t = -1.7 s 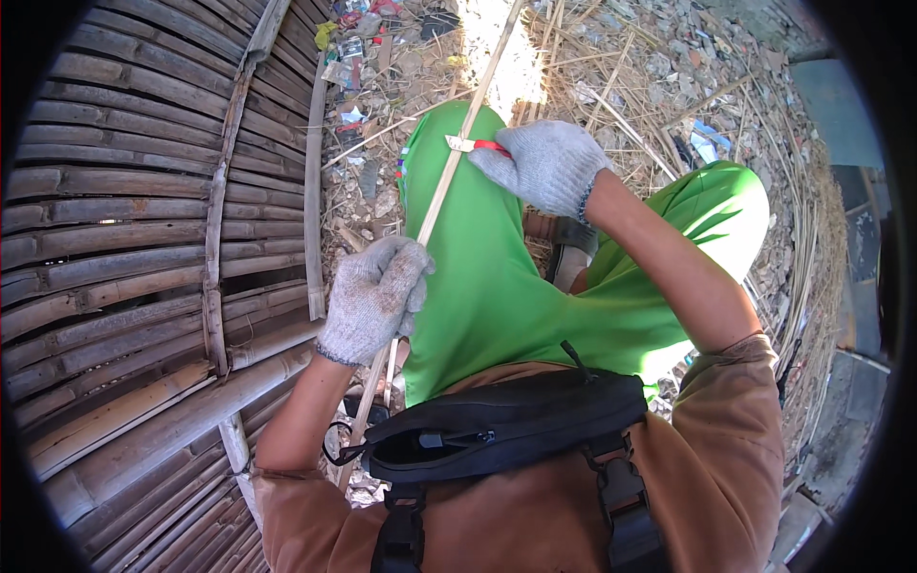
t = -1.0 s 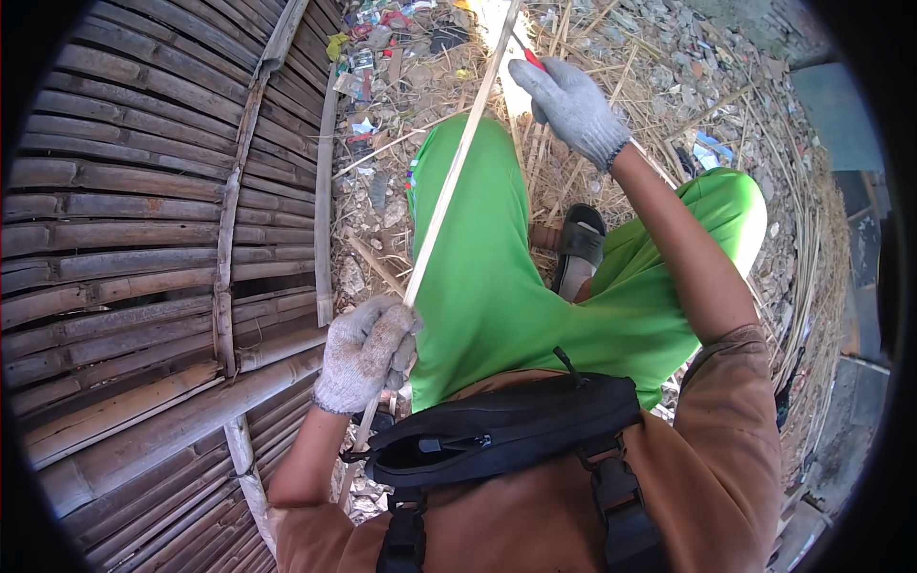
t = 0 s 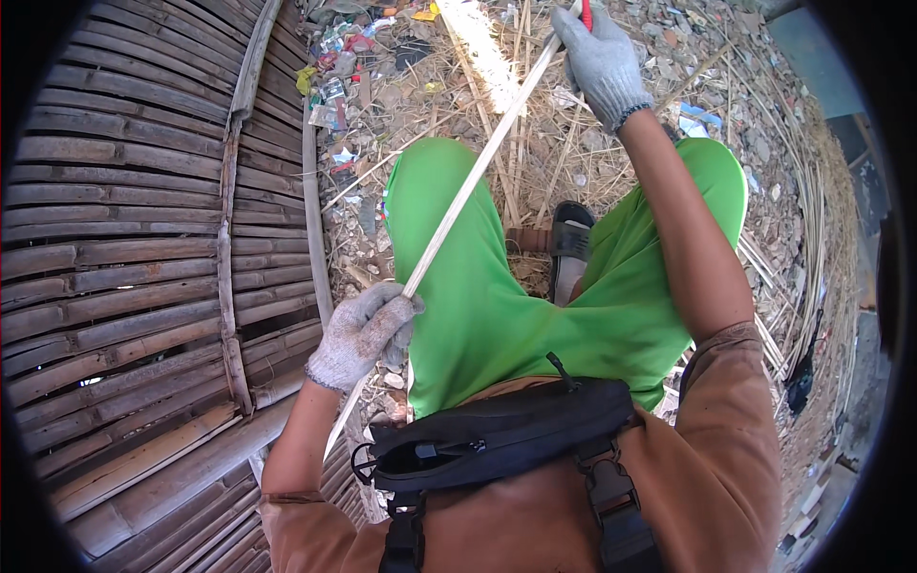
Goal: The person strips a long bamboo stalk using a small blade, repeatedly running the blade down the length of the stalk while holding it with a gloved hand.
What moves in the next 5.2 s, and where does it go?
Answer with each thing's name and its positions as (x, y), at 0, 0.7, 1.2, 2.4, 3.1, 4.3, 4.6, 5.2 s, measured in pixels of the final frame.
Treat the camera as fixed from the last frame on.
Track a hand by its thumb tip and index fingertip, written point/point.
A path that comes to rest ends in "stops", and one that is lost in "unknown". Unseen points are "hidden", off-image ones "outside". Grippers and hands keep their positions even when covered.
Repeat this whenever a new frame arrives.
long thin bamboo strip: (454, 211) (424, 228) (421, 216) (415, 251) (406, 278) (404, 252) (399, 267) (401, 272)
red-handled utility knife: (586, 14) (487, 73) (450, 166) (448, 178) (455, 162) (447, 179) stops
left hand: (410, 304)/(417, 310) (407, 292)/(420, 298) (421, 228)/(438, 241) (407, 275)/(430, 291) (370, 394)/(391, 408) (393, 281)/(412, 299) (386, 315)/(401, 332) (388, 318)/(407, 336)
right hand: (554, 15)/(556, 22) (457, 89)/(470, 109) (448, 178)/(482, 171) (446, 196)/(485, 190) (445, 176)/(487, 176) (441, 195)/(480, 189) stops

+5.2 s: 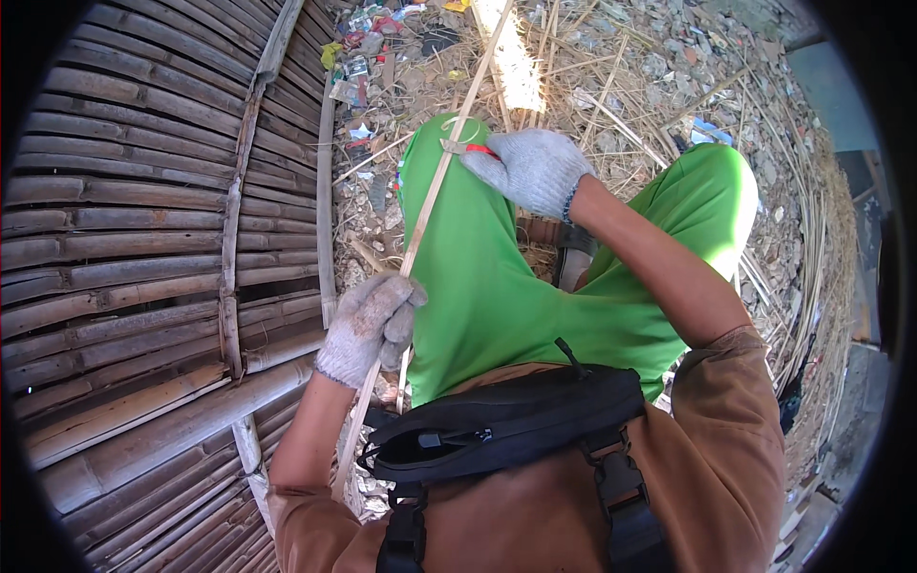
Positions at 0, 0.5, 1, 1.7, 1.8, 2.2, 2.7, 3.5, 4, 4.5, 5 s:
long thin bamboo strip: (417, 236) (441, 183) (435, 213) (435, 205) (432, 216) (434, 211) (434, 214) (432, 216) (423, 233) (414, 270) (414, 229)
red-handled utility knife: (474, 149) (471, 153) (484, 139) (465, 156) (471, 147) (469, 150) (471, 151) (466, 151) (463, 151) (471, 134) (441, 127)
left hand: (400, 280)/(416, 302) (435, 199)/(452, 218) (406, 262)/(424, 283) (428, 223)/(447, 242) (421, 241)/(441, 261) (426, 227)/(446, 247) (424, 233)/(443, 253) (425, 233)/(443, 252) (408, 261)/(431, 281) (388, 353)/(406, 367) (407, 275)/(414, 251)

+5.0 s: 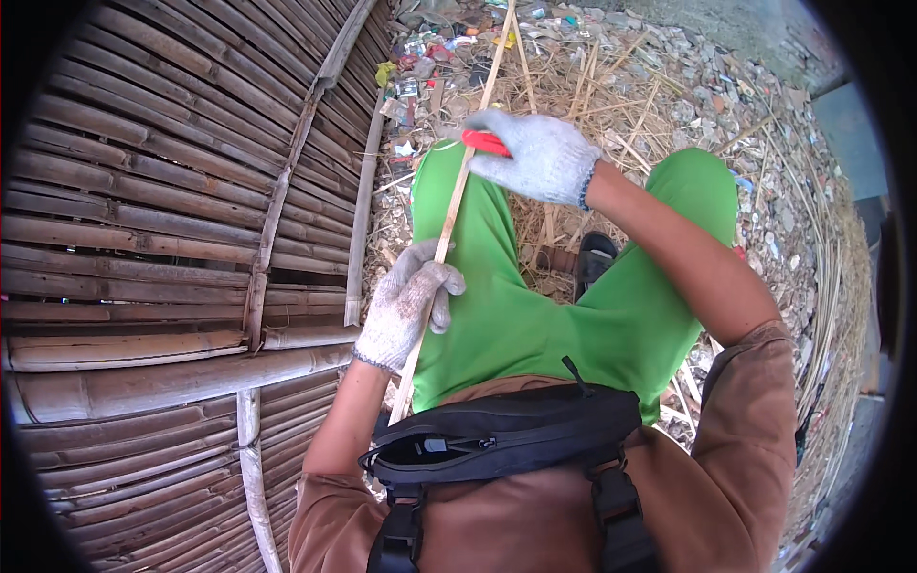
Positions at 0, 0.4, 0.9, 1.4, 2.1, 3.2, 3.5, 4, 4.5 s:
long thin bamboo strip: (449, 226) (429, 213) (419, 235) (393, 281) (411, 269) (432, 198) (427, 208) (414, 247) (383, 293)
red-handled utility knife: (481, 142) (436, 164) (416, 187) (444, 147) (468, 166) (458, 176) (455, 177) (459, 167) (462, 160)
left hand: (437, 265)/(445, 248) (402, 253)/(427, 236) (440, 290)/(374, 235) (421, 223)/(428, 187) (461, 215)/(457, 190) (464, 267)/(468, 236) (462, 278)/(465, 247) (449, 347)/(443, 302) (406, 396)/(383, 374)
right hand: (477, 159)/(480, 128) (453, 173)/(447, 159) (436, 194)/(425, 174) (437, 163)/(446, 140) (469, 175)/(486, 170) (462, 183)/(479, 180) (456, 184)/(478, 181) (457, 176)/(481, 176) (461, 168)/(484, 174)

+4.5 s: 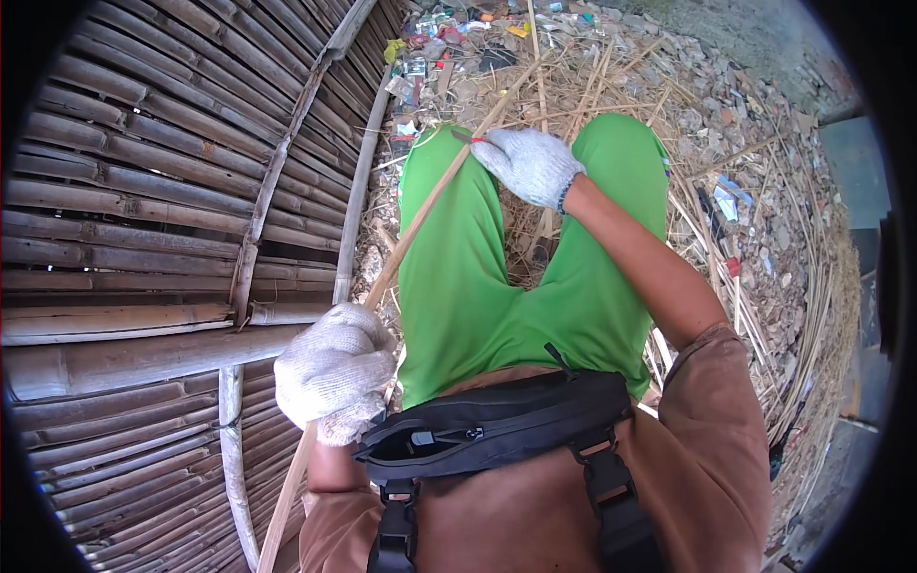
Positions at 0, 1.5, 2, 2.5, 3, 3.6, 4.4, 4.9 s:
long thin bamboo strip: (390, 268) (434, 202) (418, 235) (411, 235) (427, 215) (423, 227) stops
red-handled utility knife: (476, 140) (463, 158) (457, 161) (465, 154) (469, 157) (464, 154) (462, 158) (470, 155)
left hand: (407, 380)/(384, 355) (456, 294)/(471, 260) (444, 322)/(460, 288) (441, 311)/(433, 297) (458, 310)/(452, 270) (453, 328)/(466, 296) (445, 320)/(434, 286) (444, 329)/(437, 285)
right hand: (475, 148)/(496, 157) (464, 169)/(489, 175) (456, 171)/(480, 177) (462, 165)/(488, 174) (469, 165)/(489, 174) (464, 161)/(484, 171) (462, 167)/(483, 173) (469, 164)/(490, 175)

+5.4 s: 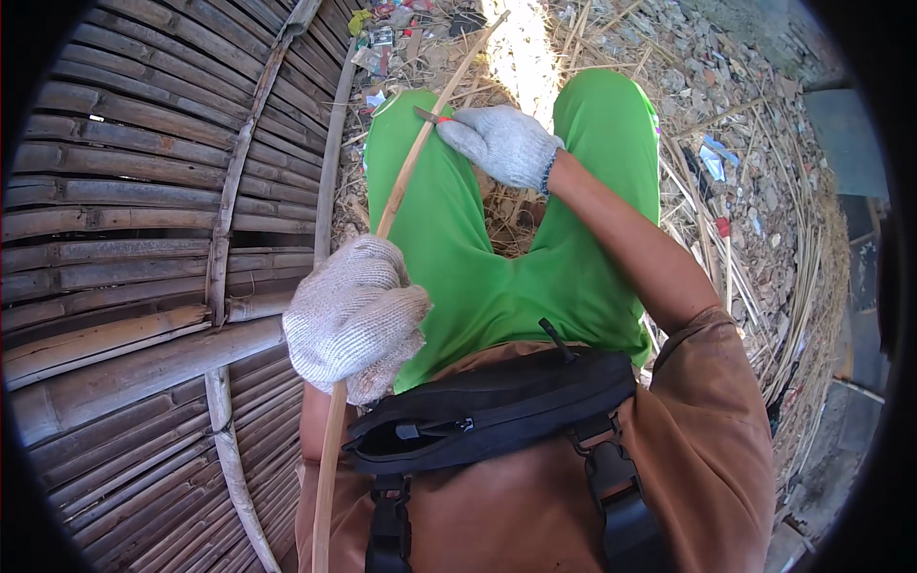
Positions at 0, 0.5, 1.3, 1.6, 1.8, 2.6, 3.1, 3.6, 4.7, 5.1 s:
long thin bamboo strip: (385, 225) (385, 229) (386, 246) (381, 269) (372, 279) (369, 289) (269, 275) (399, 199) (403, 181) (424, 165)
red-handled utility knife: (441, 120) (440, 125) (441, 125) (440, 119) (442, 119) (441, 120) (467, 69) (471, 24) (442, 102) (450, 120)
left hand: (430, 327)/(409, 283) (422, 324)/(401, 285) (425, 336)/(400, 302) (426, 349)/(400, 320) (425, 372)/(399, 344) (415, 366)/(387, 342) (269, 508)/(255, 463) (426, 316)/(370, 245) (396, 212)/(400, 198) (424, 183)/(420, 186)
right hand: (440, 131)/(459, 138) (442, 136)/(460, 142) (442, 137)/(459, 142) (439, 128)/(460, 138) (441, 128)/(462, 140) (440, 129)/(462, 139) (458, 81)/(471, 96) (437, 42)/(443, 63) (445, 113)/(455, 103) (443, 130)/(477, 135)

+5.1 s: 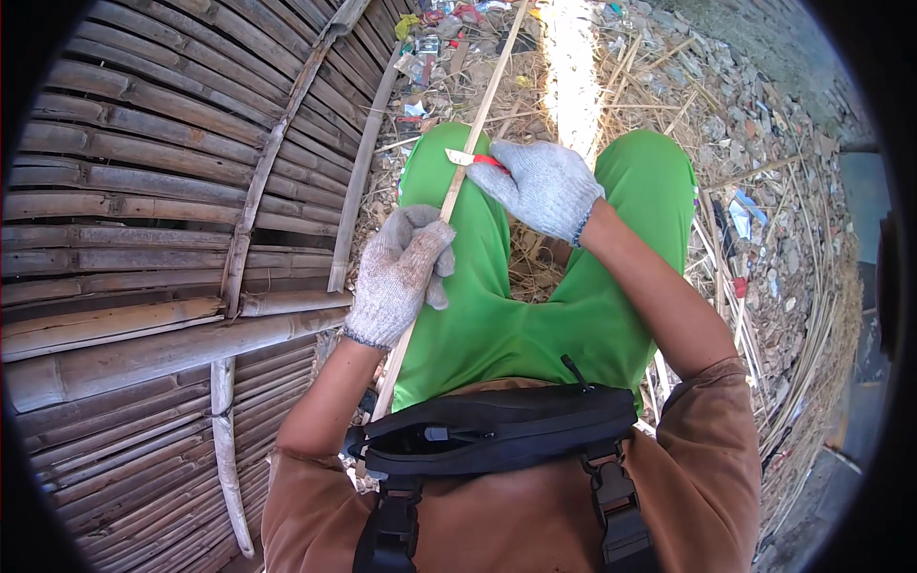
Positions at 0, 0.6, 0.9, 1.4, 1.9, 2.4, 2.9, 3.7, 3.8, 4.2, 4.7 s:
long thin bamboo strip: (449, 206) (434, 227) (426, 241) (425, 238) (411, 266) (402, 283) (407, 278) (398, 301) (395, 304) (406, 282) (396, 297)
red-handled utility knife: (481, 160) (478, 159) (482, 151) (480, 154) (478, 153) (474, 153) (472, 151) (496, 130) (492, 129) (480, 148) (473, 148)
left hand: (446, 227)/(442, 226) (434, 250)/(428, 248) (417, 283)/(413, 277) (421, 266)/(418, 263) (393, 326)/(391, 318) (376, 372)/(372, 361) (381, 360)/(379, 352) (357, 407)/(351, 402) (356, 413)/(349, 410) (374, 372)/(372, 368) (360, 396)/(356, 392)
right hand: (472, 172)/(506, 178) (468, 172)/(506, 178) (472, 162)/(508, 171) (469, 170)/(504, 176) (468, 167)/(503, 175) (462, 166)/(496, 171) (458, 162)/(500, 176) (483, 139)/(517, 154) (479, 142)/(509, 148) (465, 161)/(503, 168) (463, 163)/(499, 169)

